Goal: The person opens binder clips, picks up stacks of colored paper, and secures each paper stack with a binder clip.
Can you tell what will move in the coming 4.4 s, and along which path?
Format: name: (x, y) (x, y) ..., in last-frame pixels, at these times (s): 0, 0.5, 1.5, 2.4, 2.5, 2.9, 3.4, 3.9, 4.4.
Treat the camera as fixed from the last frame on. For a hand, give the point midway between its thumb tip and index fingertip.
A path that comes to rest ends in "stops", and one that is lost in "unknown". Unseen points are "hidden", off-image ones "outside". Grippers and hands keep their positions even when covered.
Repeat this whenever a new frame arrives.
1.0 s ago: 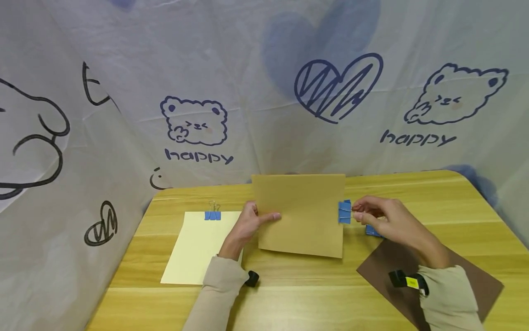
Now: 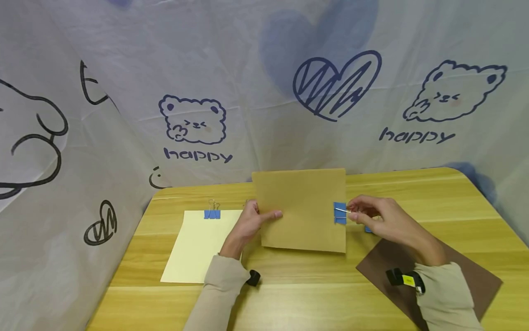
tan paper stack: (301, 211) (300, 209) (299, 241) (294, 256) (294, 256) (291, 250) (286, 245) (283, 243) (286, 246)
blue binder clip: (341, 213) (340, 212) (328, 215) (314, 225) (312, 223) (301, 212) (288, 210) (282, 210) (281, 210)
left hand: (279, 207) (276, 206) (270, 218) (277, 217) (274, 215) (266, 209) (260, 204) (252, 207) (250, 212)
right hand: (341, 210) (340, 205) (326, 205) (312, 210) (315, 207) (328, 200) (348, 196) (364, 198) (365, 202)

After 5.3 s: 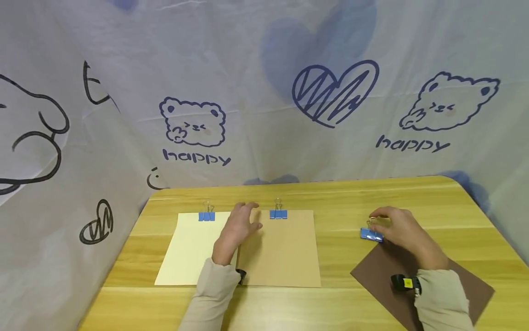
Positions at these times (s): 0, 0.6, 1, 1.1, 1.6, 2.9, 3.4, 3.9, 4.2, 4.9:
dark brown paper stack: (420, 280) (420, 280) (420, 280) (420, 280) (420, 280) (426, 286) (411, 284) (412, 283) (412, 284) (403, 266)
blue binder clip: (371, 234) (371, 233) (383, 233) (387, 233) (421, 234) hidden (464, 244) stops
left hand: (259, 213) (283, 217) (300, 217) (305, 219) (335, 229) (383, 260) (371, 256) (371, 254) (370, 246) (357, 235)
right hand: (362, 219) (363, 223) (377, 222) (381, 222) (417, 223) unknown

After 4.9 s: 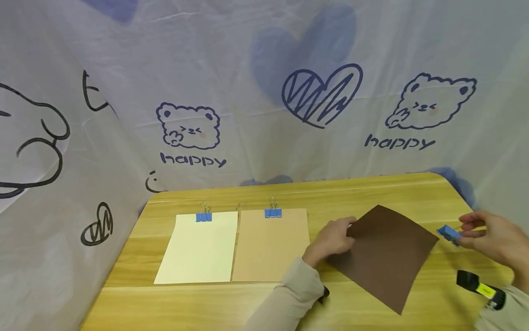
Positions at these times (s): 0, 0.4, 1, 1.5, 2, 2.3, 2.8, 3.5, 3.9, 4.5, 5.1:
dark brown paper stack: (386, 256) (369, 233) (309, 206) (288, 209) (287, 207) (287, 205) (289, 210) (294, 216) (298, 217) (304, 219) (306, 219)
blue binder clip: (450, 235) (440, 227) (416, 224) (408, 223) (404, 221) (401, 219) (397, 216) (378, 211) (371, 211) (363, 212) (357, 215)
left hand: (348, 231) (332, 225) (284, 207) (267, 208) (267, 210) (267, 211) (268, 213) (273, 217) (276, 217) (280, 219) (283, 219)
right hand: (447, 226) (441, 220) (415, 218) (406, 218) (402, 217) (399, 214) (395, 213) (380, 207) (372, 206) (366, 208) (360, 211)

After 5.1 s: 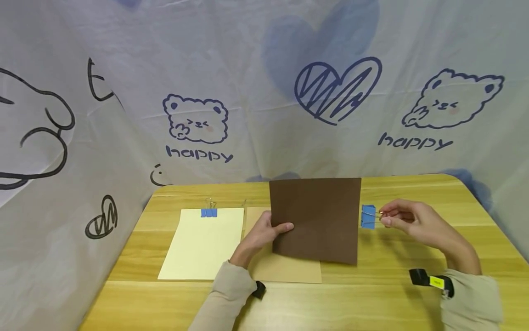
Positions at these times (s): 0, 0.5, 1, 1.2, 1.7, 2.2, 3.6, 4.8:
dark brown paper stack: (316, 220) (317, 220) (317, 220) (317, 221) (318, 221) (320, 221) (367, 246) hidden
blue binder clip: (369, 217) (365, 217) (359, 217) (357, 218) (357, 219) (358, 219) (390, 215) hidden
left hand: (291, 218) (291, 218) (291, 218) (292, 218) (293, 218) (293, 221) (305, 233) unknown
right hand: (373, 213) (369, 213) (362, 213) (360, 212) (360, 213) (360, 213) (386, 201) unknown

